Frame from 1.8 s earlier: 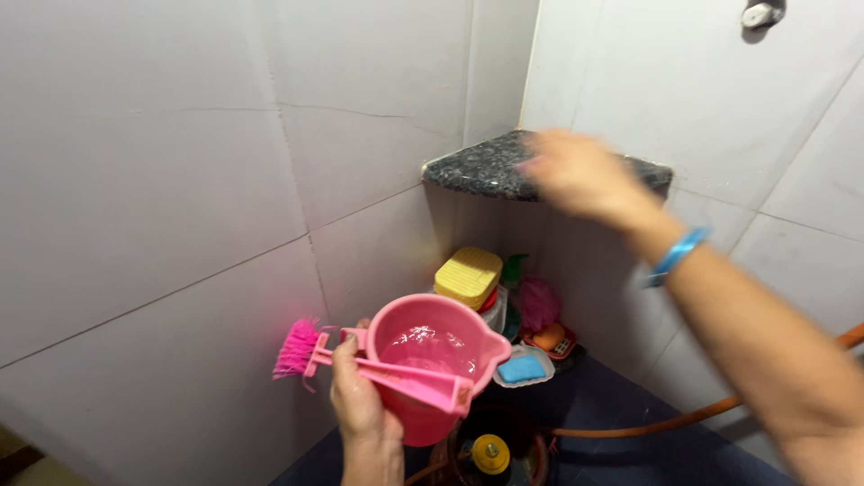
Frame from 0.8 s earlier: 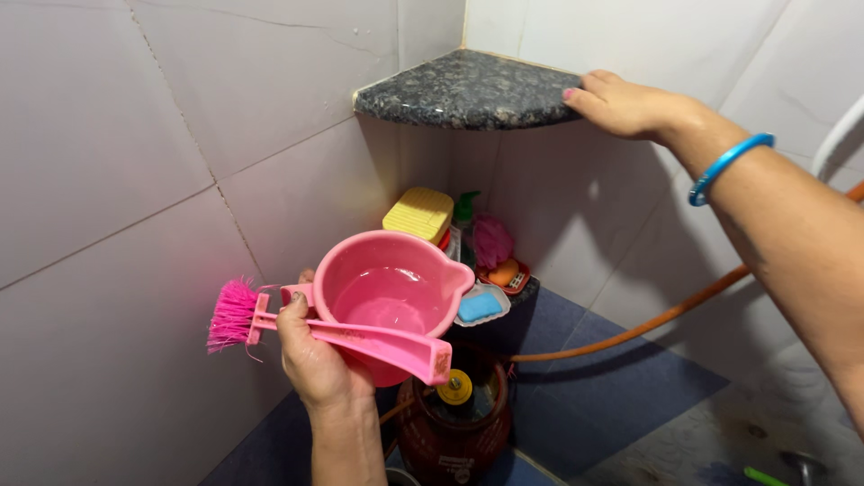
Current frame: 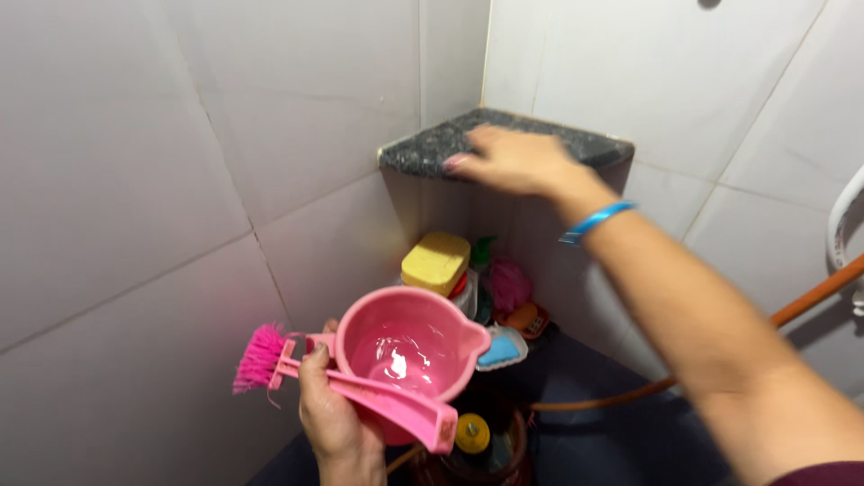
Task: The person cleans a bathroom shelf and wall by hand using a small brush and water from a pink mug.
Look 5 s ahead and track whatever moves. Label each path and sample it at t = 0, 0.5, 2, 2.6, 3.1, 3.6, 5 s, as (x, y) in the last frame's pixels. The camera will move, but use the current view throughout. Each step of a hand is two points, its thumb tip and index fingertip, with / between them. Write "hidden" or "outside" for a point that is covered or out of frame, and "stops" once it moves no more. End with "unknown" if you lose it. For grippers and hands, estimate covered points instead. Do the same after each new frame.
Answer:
pink plastic mug: (402, 354) (415, 355) (443, 409) (491, 360) (416, 308) (396, 331) (332, 418)
pink scrub brush: (343, 383) (352, 388) (384, 441) (426, 376) (350, 322) (329, 351) (270, 471)
left hand: (317, 351)/(340, 319) (325, 352)/(347, 322) (353, 391)/(373, 364) (399, 342)/(425, 322) (327, 296)/(346, 275) (310, 324)/(330, 297) (222, 442)/(249, 394)
right hand: (460, 166)/(481, 141) (410, 180)/(411, 141) (551, 309)/(561, 321) (495, 275)/(475, 258) (446, 156)/(457, 132) (402, 139)/(420, 127) (480, 144)/(453, 117)

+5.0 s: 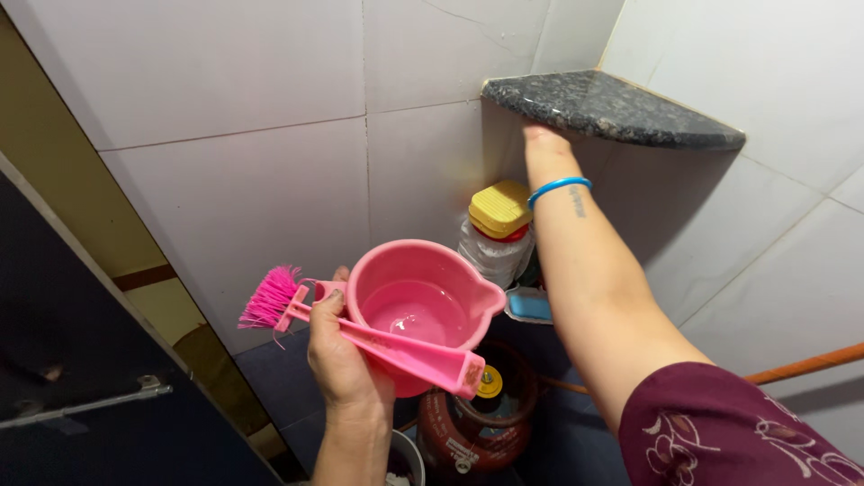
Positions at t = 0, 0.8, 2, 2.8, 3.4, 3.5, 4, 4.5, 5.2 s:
pink plastic mug: (416, 306) (465, 304) (571, 404) (566, 339) (557, 333) (558, 332) (570, 325) (561, 337) (540, 340)
pink scrub brush: (358, 333) (430, 324) (666, 386) (657, 312) (654, 307) (657, 308) (670, 308) (644, 306) (614, 339)
yellow soap box: (501, 208) (501, 208) (501, 208) (517, 156) outside outside (716, 2) (715, 21) (715, 21)
clear jar with red lid: (493, 250) (493, 250) (493, 250) (493, 250) (493, 250) (493, 250) (493, 250) (492, 223) (480, 219)
left hand: (329, 295)/(349, 268) (399, 282)/(422, 254) (535, 341)/(535, 345) (524, 180)/(505, 141) outside outside (738, 8)/outside (521, 215)/(494, 155) (510, 226)/(468, 171)
right hand: (592, 103)/(570, 71) (529, 289)/(513, 249) (614, 428)/(615, 393) (615, 346)/(613, 319) (605, 347)/(603, 320) (607, 349)/(606, 324) (618, 345)/(618, 323) (608, 340)/(606, 317) (576, 354)/(580, 334)

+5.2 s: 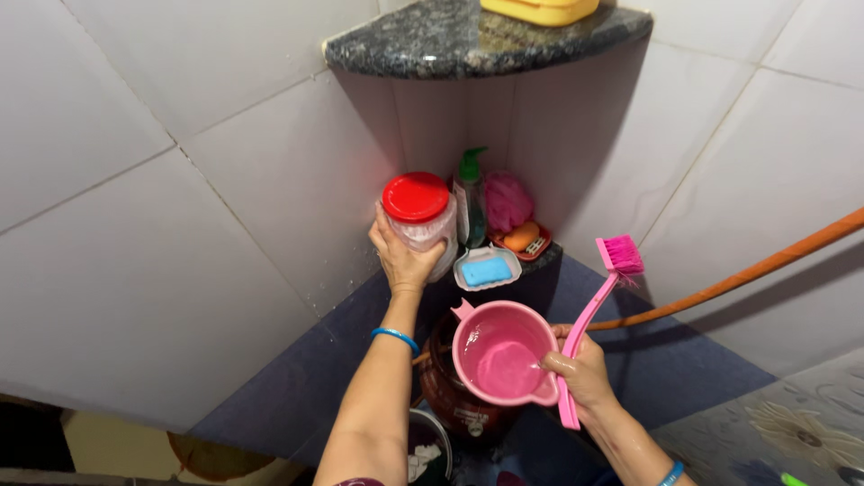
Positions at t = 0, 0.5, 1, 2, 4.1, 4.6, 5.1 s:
pink plastic mug: (506, 352) (519, 349) (507, 345) (535, 376) (516, 319) (528, 316) (553, 326)
pink scrub brush: (579, 328) (605, 318) (600, 306) (614, 341) (603, 280) (618, 277) (644, 302)
clear jar with red lid: (420, 224) (329, 179) outside hidden (455, 24) stops
green pump bottle: (470, 200) (470, 200) (470, 200) (470, 200) outside outside outside
left hand: (442, 241)/(375, 203) (364, 212)/(216, 152) outside (474, 325)/(459, 294) outside outside (645, 96)/(596, 86)
right hand: (545, 358)/(545, 331) (561, 356)/(563, 330) (557, 347)/(556, 312) (578, 377)/(577, 347) (563, 321)/(559, 296) (575, 326)/(572, 299) (598, 337)/(602, 312)

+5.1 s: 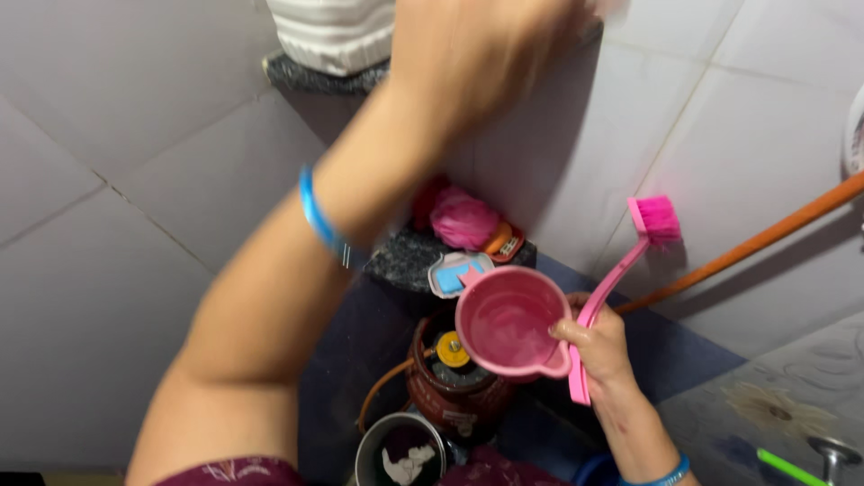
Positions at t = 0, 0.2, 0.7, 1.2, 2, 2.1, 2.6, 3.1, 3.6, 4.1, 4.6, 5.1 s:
pink plastic mug: (513, 321) (520, 322) (519, 319) (482, 305) (488, 302) (491, 304) (529, 340) (533, 346) (539, 356) (537, 375) (542, 394) (543, 413)
pink scrub brush: (598, 296) (607, 299) (601, 298) (579, 261) (578, 241) (584, 244) (614, 304) (617, 321) (625, 329) (624, 351) (636, 367) (638, 398)
pink bath loofah: (463, 219) (463, 219) (473, 186) (423, 100) outside outside hidden hidden hidden hidden hidden hidden
red mesh scrubber: (429, 201) (429, 201) (429, 201) (429, 201) (429, 201) (429, 201) (429, 201) (429, 201) (433, 185) (450, 190) (439, 198) (418, 206)
red soap dish with orange soap: (504, 242) (504, 242) (504, 242) (504, 242) (504, 242) (504, 242) (504, 242) (504, 242) (504, 242) (504, 242) (478, 210) (455, 223)
left hand: (560, 91)/(517, 82) (471, 206)/(464, 196) (453, 196)/(457, 168) (375, 170)/(392, 111) outside outside (499, 119)/(479, 121) (460, 294)/(442, 230) (455, 210)/(445, 166) (470, 208)/(466, 203) (456, 193)/(453, 189) (440, 213)/(431, 212)
right hand: (555, 331)/(560, 307) (559, 328)/(567, 305) (559, 327)/(566, 302) (537, 303)/(534, 271) (541, 287)/(533, 251) (546, 294)/(537, 260) (574, 340)/(574, 313) (578, 351)/(582, 325) (583, 365)/(585, 338) (579, 384)/(583, 356) (590, 402)/(591, 376) (589, 430)/(596, 400)

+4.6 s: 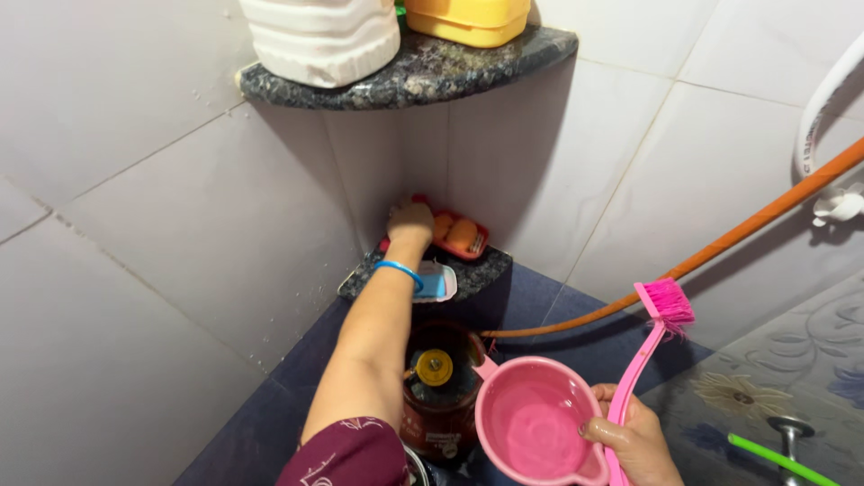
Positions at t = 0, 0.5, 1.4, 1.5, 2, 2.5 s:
pink plastic mug: (537, 420) (543, 443) (554, 461) (559, 461) (558, 455) (552, 455)
pink scrub brush: (628, 382) (636, 416) (648, 442) (658, 443) (657, 440) (648, 439)
red mesh scrubber: (408, 219) (390, 244) (385, 271) (388, 269) (391, 274) (319, 376)
red soap dish with orange soap: (456, 234) (443, 252) (454, 273) (457, 277) (454, 279) (398, 376)
white soap dish with blue soap: (428, 282) (428, 282) (428, 282) (454, 299) (451, 300) (391, 404)
left hand: (423, 211)/(419, 206) (411, 236)/(402, 235) (439, 319)/(456, 245) (439, 320)/(455, 249) (441, 316)/(442, 257) (386, 413)/(385, 335)
right hand: (587, 424)/(584, 395) (593, 456)/(594, 422) (605, 478)/(608, 442) (609, 479)/(613, 444) (609, 473)/(616, 439) (598, 466)/(604, 436)

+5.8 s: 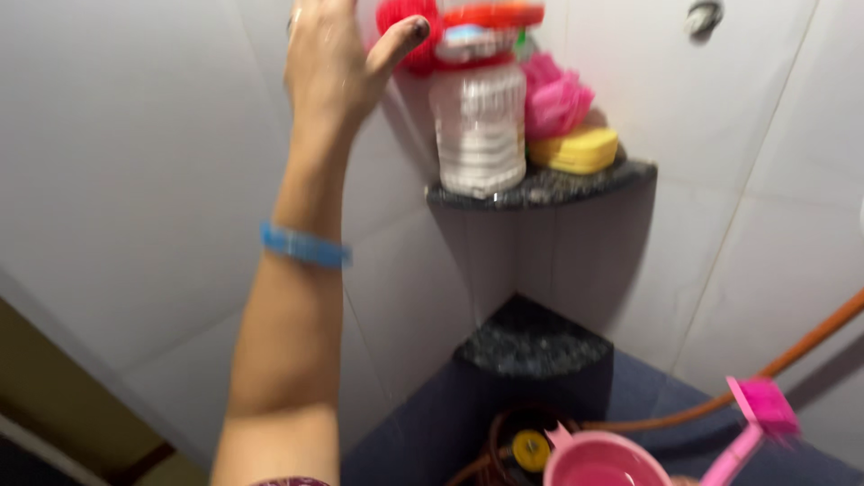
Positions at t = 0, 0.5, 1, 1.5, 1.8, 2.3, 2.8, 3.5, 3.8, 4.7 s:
pink plastic mug: (605, 470) (530, 476) outside outside (438, 467) (447, 450) (449, 451) (449, 442) (461, 445) outside
pink scrub brush: (729, 459) (607, 420) (571, 387) (600, 355) (556, 326) (558, 316) (537, 295) (548, 356) (553, 380) (472, 451)
left hand: (423, 39)/outside (471, 458)/(492, 439) outside/(412, 443) (392, 482)/(374, 448) (393, 469)/(375, 438) (405, 456)/(381, 435) (408, 457)/(380, 434) (407, 450)/(383, 426) (408, 449)/(391, 422) (474, 475)/(495, 437)
right hand: (644, 474)/(644, 451) (578, 477)/(575, 443) (571, 414)/(568, 376) (586, 368)/(573, 342) (542, 338)/(538, 320) (559, 330)/(555, 324) (532, 303)/(521, 293) (565, 375)/(547, 342) (579, 394)/(564, 359) (496, 449)/(480, 442)

